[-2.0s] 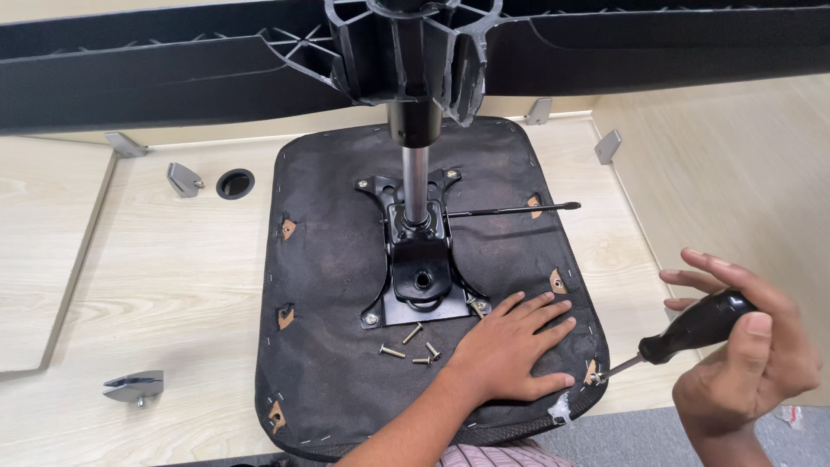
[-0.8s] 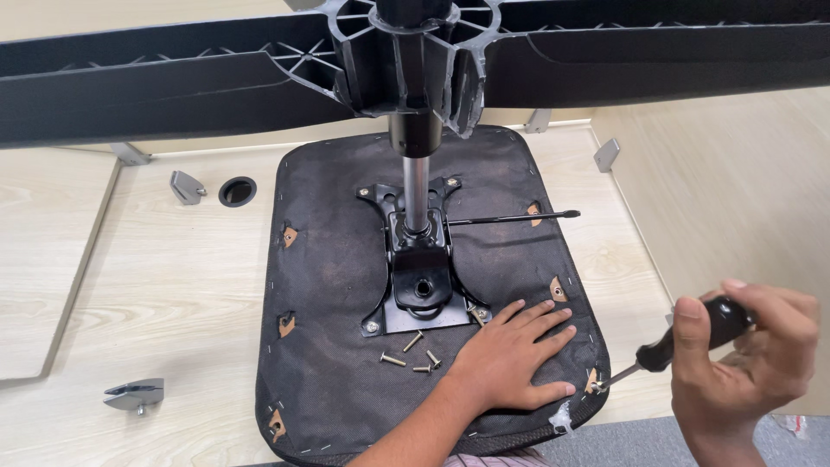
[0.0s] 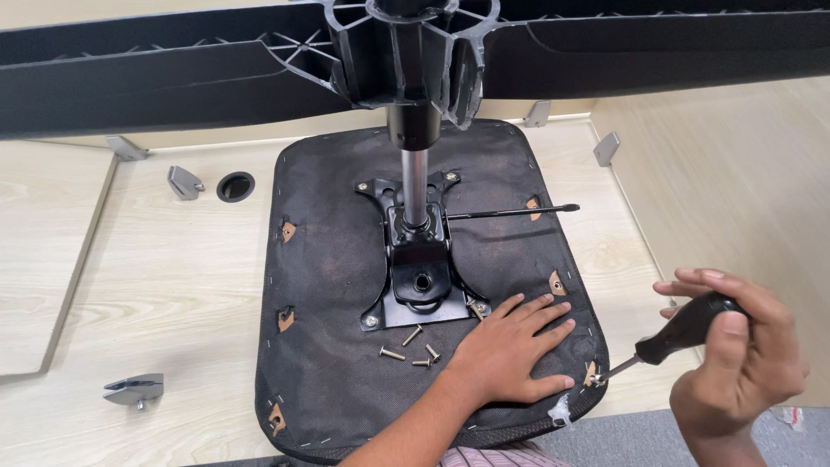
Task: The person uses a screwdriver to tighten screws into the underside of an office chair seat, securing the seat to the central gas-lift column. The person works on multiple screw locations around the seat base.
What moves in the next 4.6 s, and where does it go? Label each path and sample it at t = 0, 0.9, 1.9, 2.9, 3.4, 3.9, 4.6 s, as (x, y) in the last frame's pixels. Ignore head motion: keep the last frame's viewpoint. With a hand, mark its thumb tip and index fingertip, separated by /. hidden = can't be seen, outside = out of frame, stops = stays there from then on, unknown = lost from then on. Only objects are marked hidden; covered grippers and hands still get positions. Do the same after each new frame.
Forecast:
right hand: (729, 308)/(721, 277) (719, 303)/(729, 287) (701, 294)/(729, 282) (702, 286)/(735, 290) (701, 302)/(711, 272) (707, 306)/(735, 290) (715, 311)/(729, 294)

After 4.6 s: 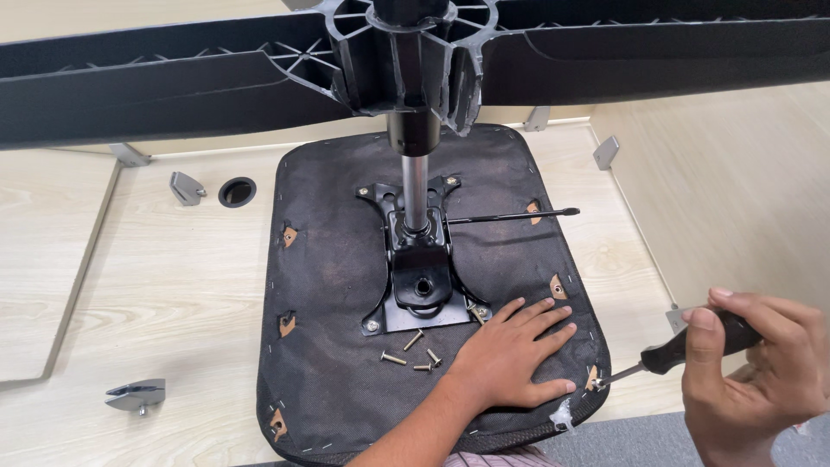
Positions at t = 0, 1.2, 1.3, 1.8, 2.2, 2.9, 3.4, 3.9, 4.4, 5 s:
black-handled screwdriver: (681, 348) (678, 341) (678, 343) (675, 339) (673, 328) (662, 323) (678, 338) (663, 319) (665, 337) (663, 340)
left hand: (572, 391)/(571, 329) (643, 382)/(620, 361) (644, 378)/(631, 365) (632, 375)/(623, 361) (631, 383)/(630, 357) (626, 367)/(634, 359) (638, 380)/(616, 359) (622, 366)/(628, 363) (639, 382)/(620, 364) (634, 387)/(620, 373)
right hand: (712, 313)/(726, 296) (702, 308)/(726, 299) (708, 309)/(731, 302) (700, 305)/(715, 291) (698, 303)/(736, 286) (702, 306)/(704, 281) (687, 298)/(729, 292) (722, 307)/(722, 277) (667, 298)/(690, 284) (657, 298)/(710, 283)

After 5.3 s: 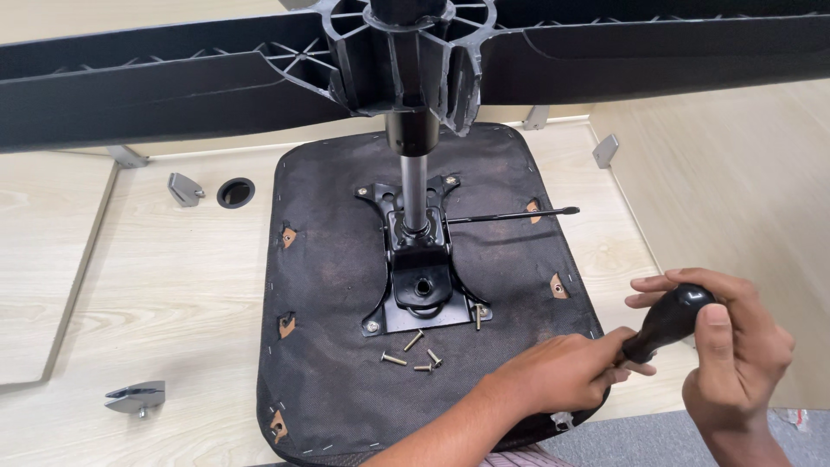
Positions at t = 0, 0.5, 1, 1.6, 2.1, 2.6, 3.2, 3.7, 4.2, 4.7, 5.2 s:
black-handled screwdriver: (660, 326) (660, 327) (662, 323) (667, 336) (671, 339) (663, 330) (669, 339) (663, 319) (663, 326) (653, 320) (657, 331)
left hand: (629, 381)/(636, 350) (636, 380)/(639, 361) (627, 377)/(635, 370) (633, 380)/(638, 371) (632, 383)/(637, 374) (631, 381)/(626, 372) (636, 384)/(637, 377) (632, 377)/(625, 366) (632, 387)/(616, 365) (629, 386)/(623, 361) (622, 379)/(623, 369)
right hand: (707, 299)/(684, 278) (704, 302)/(687, 276) (717, 297)/(705, 276) (711, 298)/(690, 281) (687, 294)/(700, 289) (691, 290)/(689, 279) (692, 291)/(709, 285) (709, 294)/(694, 274) (669, 287)/(694, 275) (686, 285)/(688, 272) (679, 291)/(700, 283)

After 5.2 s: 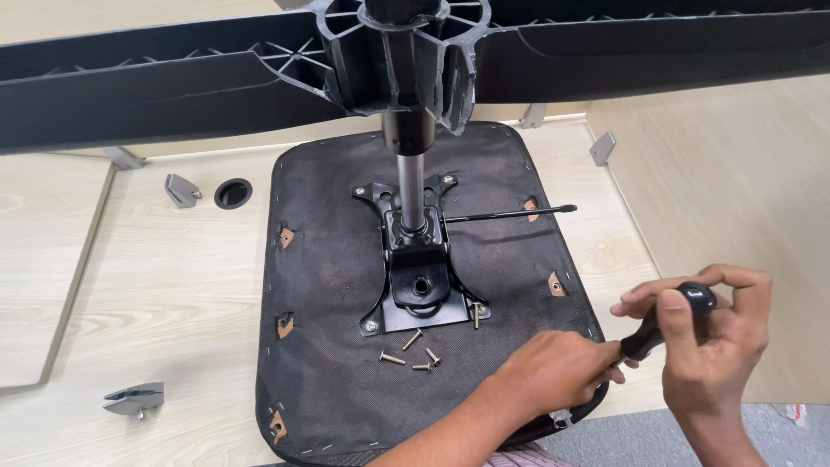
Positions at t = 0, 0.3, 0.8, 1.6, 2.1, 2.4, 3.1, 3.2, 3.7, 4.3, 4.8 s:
black-handled screwdriver: (655, 328) (660, 320) (666, 327) (667, 330) (664, 333) (657, 326) (659, 326) (660, 325) (657, 301) (565, 297) (551, 286)
silver screw: (392, 358) (392, 358) (392, 358) (392, 358) (392, 358) (392, 358) (392, 358) (392, 358) (392, 358) (392, 358) (412, 334)
left hand: (621, 376)/(621, 367) (616, 373)/(624, 365) (613, 380)/(615, 371) (622, 383)/(615, 370) (599, 381)/(614, 377) (595, 383)/(612, 376) (588, 382)/(614, 379) (591, 382)/(614, 380) (506, 334)/(505, 317) (388, 376)/(386, 353) (412, 341)/(404, 330)
right hand: (676, 288)/(698, 280) (711, 289)/(676, 267) (700, 290)/(693, 283) (723, 296)/(681, 285) (692, 283)/(686, 293) (712, 297)/(672, 280) (709, 306)/(683, 281) (703, 304)/(684, 283) (696, 257)/(682, 240) (568, 232)/(553, 219) (544, 231)/(540, 209)

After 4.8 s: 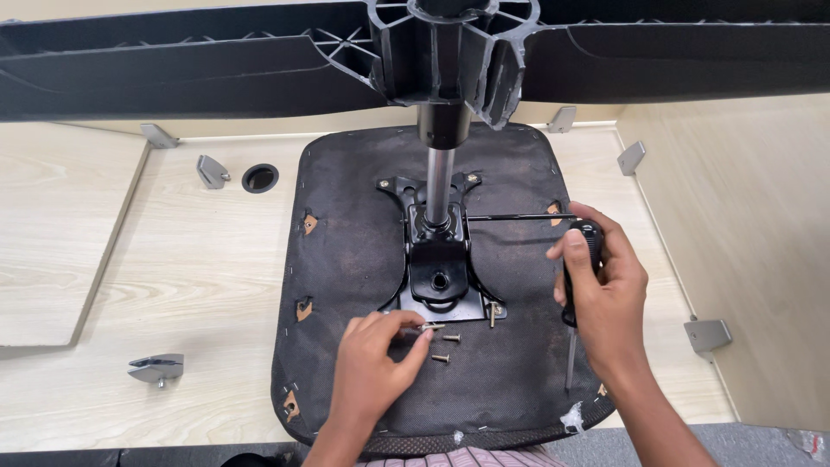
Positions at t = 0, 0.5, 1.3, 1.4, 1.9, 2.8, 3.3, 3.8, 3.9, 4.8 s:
black-handled screwdriver: (575, 288) (644, 250) (666, 241) (663, 239) (670, 237) (661, 236) (654, 233) (649, 231) (646, 230) (633, 234)
silver screw: (432, 327) (564, 289) (580, 286) stops
left hand: (429, 335)/(421, 323) (566, 295)/(568, 283) (579, 289)/(585, 280) (585, 294)/(585, 281) (589, 298)/(586, 283) (582, 290)/(587, 274) (581, 291)/(586, 279) (594, 299)/(587, 281) (593, 298)/(586, 282) (538, 300)/(547, 288)
right hand: (572, 233)/(567, 211) (692, 211)/(679, 200) (712, 213)/(712, 201) (707, 211)/(706, 200) (723, 207)/(718, 196) (699, 207)/(705, 195) (693, 207)/(696, 178) (684, 215)/(689, 189) (678, 215)/(687, 188) (634, 199)/(659, 178)

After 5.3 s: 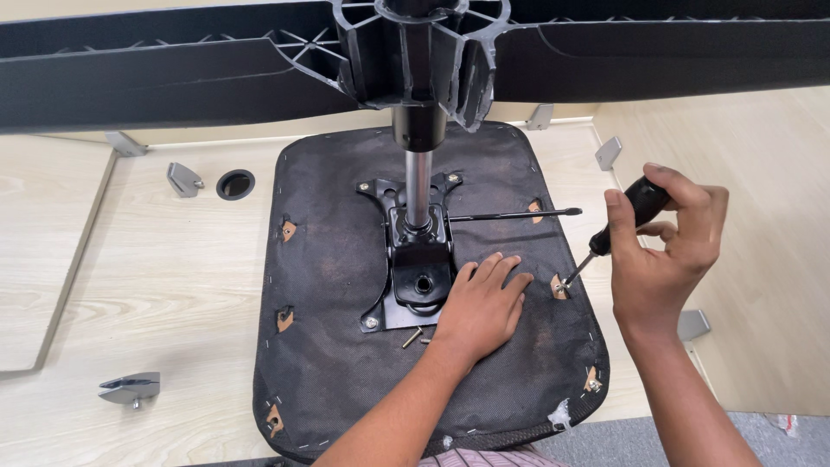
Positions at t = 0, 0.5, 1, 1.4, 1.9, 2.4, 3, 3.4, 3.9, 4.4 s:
right hand: (617, 195)/(647, 180) (632, 196)/(662, 181) (639, 196)/(646, 168) (635, 195)/(642, 177) (647, 196)/(643, 172) (653, 199)/(654, 174) (627, 192)/(643, 178) (643, 189)/(645, 168) (628, 190)/(637, 170) (609, 194)/(639, 182)

